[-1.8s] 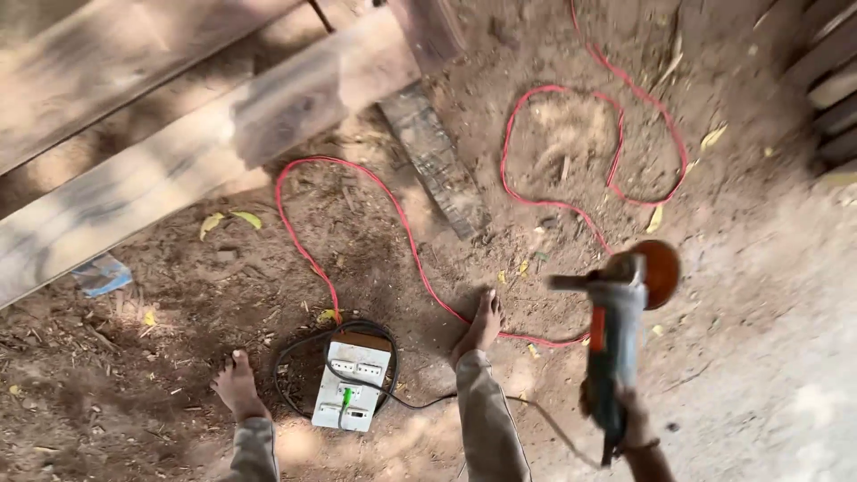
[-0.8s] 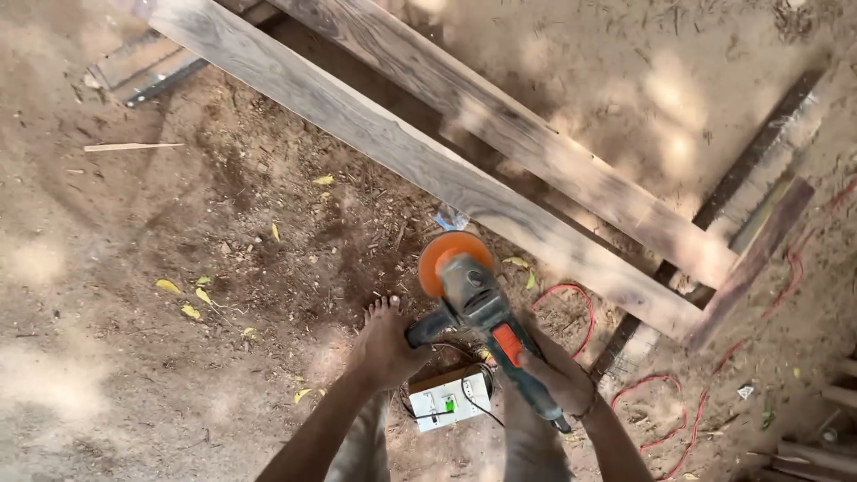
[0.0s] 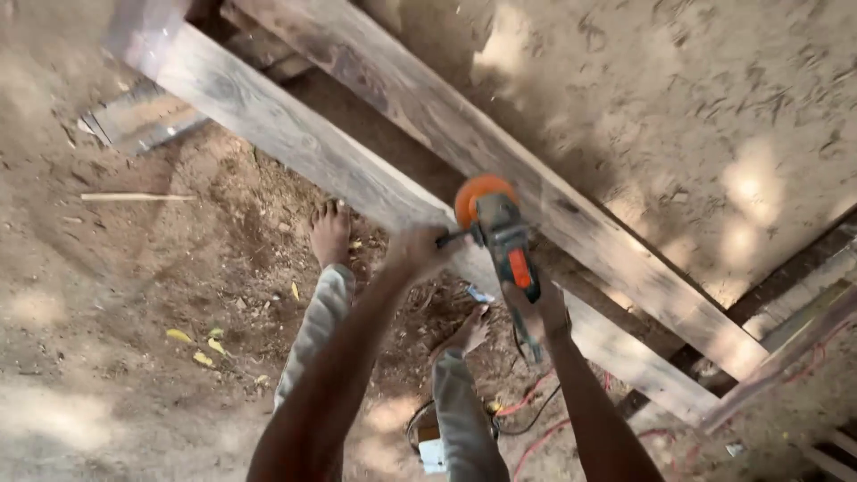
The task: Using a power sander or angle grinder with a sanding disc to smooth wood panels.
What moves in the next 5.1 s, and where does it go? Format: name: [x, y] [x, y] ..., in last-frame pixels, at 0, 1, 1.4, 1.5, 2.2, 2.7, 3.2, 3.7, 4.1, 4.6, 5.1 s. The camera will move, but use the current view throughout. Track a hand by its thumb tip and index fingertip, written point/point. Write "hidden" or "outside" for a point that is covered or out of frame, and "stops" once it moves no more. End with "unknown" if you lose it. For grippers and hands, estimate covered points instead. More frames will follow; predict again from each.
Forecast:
angle grinder with orange sanding disc: [509, 250] outside outside outside [307, 59] [354, 22] [333, 44] [323, 67] [348, 35] [325, 63] [311, 85]
left hand: [467, 245]/[450, 249] outside outside outside [260, 54]/[263, 73] [302, 2]/[289, 34] [288, 20]/[279, 54] [281, 50]/[273, 76] [296, 6]/[281, 38] [282, 42]/[272, 70] [262, 70]/[256, 98]
right hand: [503, 291]/[517, 272] [324, 12]/[353, 11] [322, 13]/[351, 9] [336, 7]/[359, 4] [308, 69]/[329, 73] [355, 55]/[371, 80] [343, 66]/[359, 96] [331, 86]/[345, 108] [351, 63]/[365, 84] [338, 89]/[352, 117] [320, 105]/[337, 122]

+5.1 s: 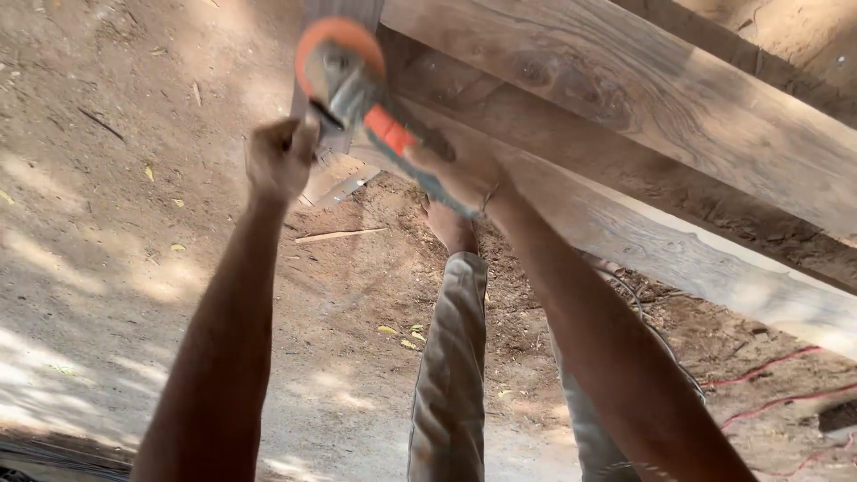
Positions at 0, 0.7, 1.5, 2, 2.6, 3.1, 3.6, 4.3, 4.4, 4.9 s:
angle grinder with orange sanding disc: [375, 116] [403, 74] [409, 59] [391, 145] [396, 103] [359, 160] [370, 122] [358, 122] [356, 107] [448, 110]
left hand: [309, 115]/[312, 149] [336, 62]/[333, 100] [330, 50]/[321, 99] [335, 140]/[329, 175] [325, 101]/[330, 129] [304, 161]/[304, 179] [305, 122]/[309, 151] [302, 120]/[305, 142] [293, 108]/[299, 124] [381, 103]/[380, 118]
right hand: [406, 154]/[419, 152] [435, 119]/[440, 124] [441, 108]/[448, 112] [425, 178]/[427, 177] [428, 145]/[435, 141] [390, 195]/[396, 187] [398, 166]/[412, 162] [395, 154]/[403, 152] [394, 148]/[410, 144] [475, 158]/[473, 117]

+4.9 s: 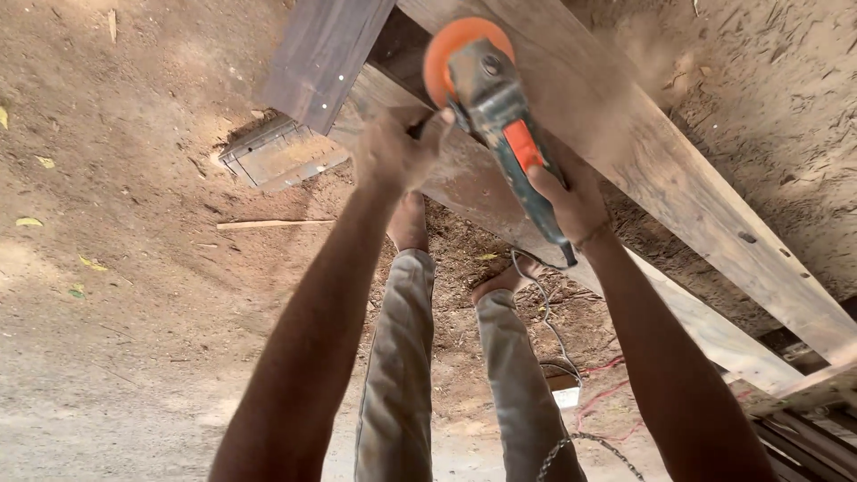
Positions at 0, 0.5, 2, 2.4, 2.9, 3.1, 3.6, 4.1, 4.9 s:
angle grinder with orange sanding disc: [509, 129] [517, 65] [526, 152] [549, 188] [581, 208] [501, 154] [593, 237] [639, 274] [532, 115]
left hand: [450, 111]/[439, 123] [453, 56]/[428, 85] [461, 133]/[448, 140] [503, 180]/[488, 190] [535, 204]/[524, 205] [448, 148]/[438, 156] [553, 223]/[537, 225] [613, 249]/[595, 252] [464, 87]/[440, 123]
right hand: [530, 175]/[525, 138] [543, 127]/[529, 133] [551, 198]/[540, 173] [573, 232]/[565, 229] [595, 252]/[582, 242] [539, 211]/[530, 194] [607, 277]/[589, 266] [642, 310]/[619, 303] [569, 195]/[560, 157]

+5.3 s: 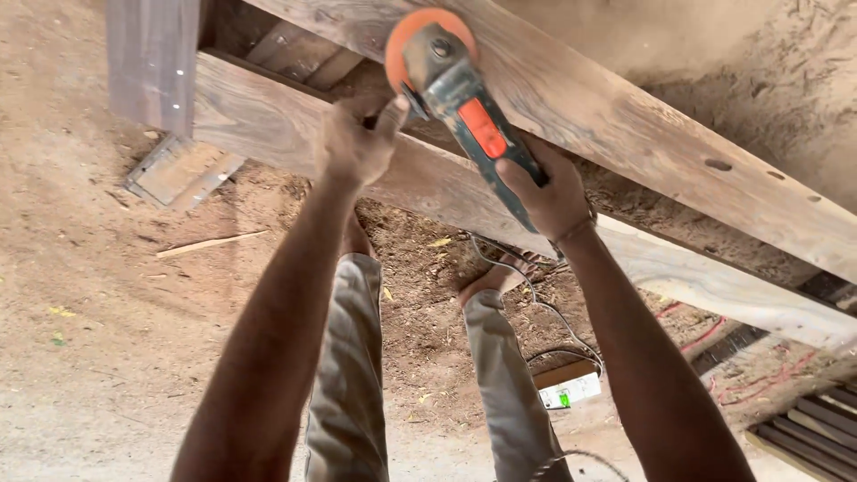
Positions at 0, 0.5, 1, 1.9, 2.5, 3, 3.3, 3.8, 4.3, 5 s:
angle grinder with orange sanding disc: [465, 107] [468, 112] [480, 100] [633, 207] [471, 139] [548, 181] [573, 197] [636, 223] [697, 259] [533, 185]
left hand: [402, 97]/[398, 121] [404, 113]/[394, 119] [405, 77]/[391, 113] [596, 181]/[574, 188] [425, 137]/[411, 148] [500, 168]/[481, 177] [530, 186]/[510, 189] [602, 213]/[579, 215] [673, 245]/[653, 246] [494, 182]/[480, 179]
right hand: [501, 167]/[505, 137] [500, 176]/[502, 144] [508, 159]/[516, 124] [644, 263]/[638, 237] [517, 208]/[518, 188] [570, 237]/[579, 210] [595, 251]/[600, 222] [651, 275]/[650, 252] [699, 308]/[691, 292] [542, 252]/[553, 225]

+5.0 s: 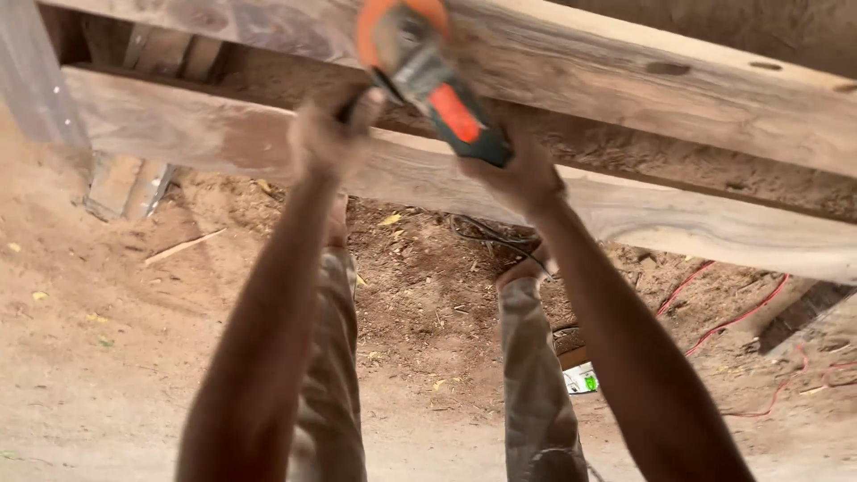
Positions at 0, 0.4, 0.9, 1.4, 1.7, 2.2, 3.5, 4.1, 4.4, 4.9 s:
angle grinder with orange sanding disc: [439, 92] [416, 84] [551, 130] [494, 148] [414, 144] [580, 178] [346, 86] [543, 157] [613, 189] [537, 182]
left hand: [384, 97]/[379, 99] [342, 93]/[348, 89] [490, 126]/[487, 125] [434, 153]/[443, 157] [356, 148]/[361, 148] [529, 175]/[522, 173] [291, 97]/[301, 118] [494, 162]/[486, 166] [563, 189]/[552, 190] [484, 189]/[483, 191]
right hand: [462, 172]/[487, 140] [440, 167]/[465, 126] [563, 198]/[584, 175] [513, 213]/[527, 193] [445, 213]/[466, 171] [593, 239]/[611, 207] [397, 164]/[418, 107] [569, 221]/[586, 180] [628, 254]/[646, 217] [557, 253]/[579, 212]

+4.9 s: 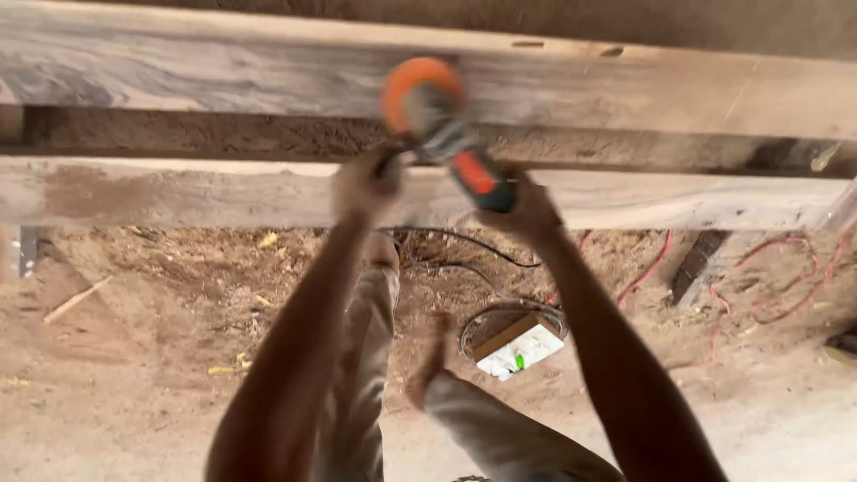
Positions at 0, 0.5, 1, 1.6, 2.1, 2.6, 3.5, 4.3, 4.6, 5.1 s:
angle grinder with orange sanding disc: [455, 147] [445, 128] [588, 133] [783, 173] [498, 138] [719, 161] [452, 103] [636, 175] [621, 163] [416, 142]
left hand: [402, 157]/[405, 162] [389, 139]/[389, 141] [537, 141]/[527, 145] [756, 153]/[721, 157] [448, 156]/[447, 167] [676, 154]/[655, 160] [409, 85]/[388, 95] [609, 151]/[576, 158] [615, 149]/[580, 150] [376, 125]/[362, 133]
right hand: [480, 217]/[503, 176] [477, 197]/[492, 145] [618, 205]/[631, 157] [737, 229]/[746, 217] [564, 214]/[575, 164] [722, 230]/[749, 186] [453, 177]/[474, 159] [599, 233]/[608, 222] [588, 223]/[591, 213] [425, 222]/[449, 190]

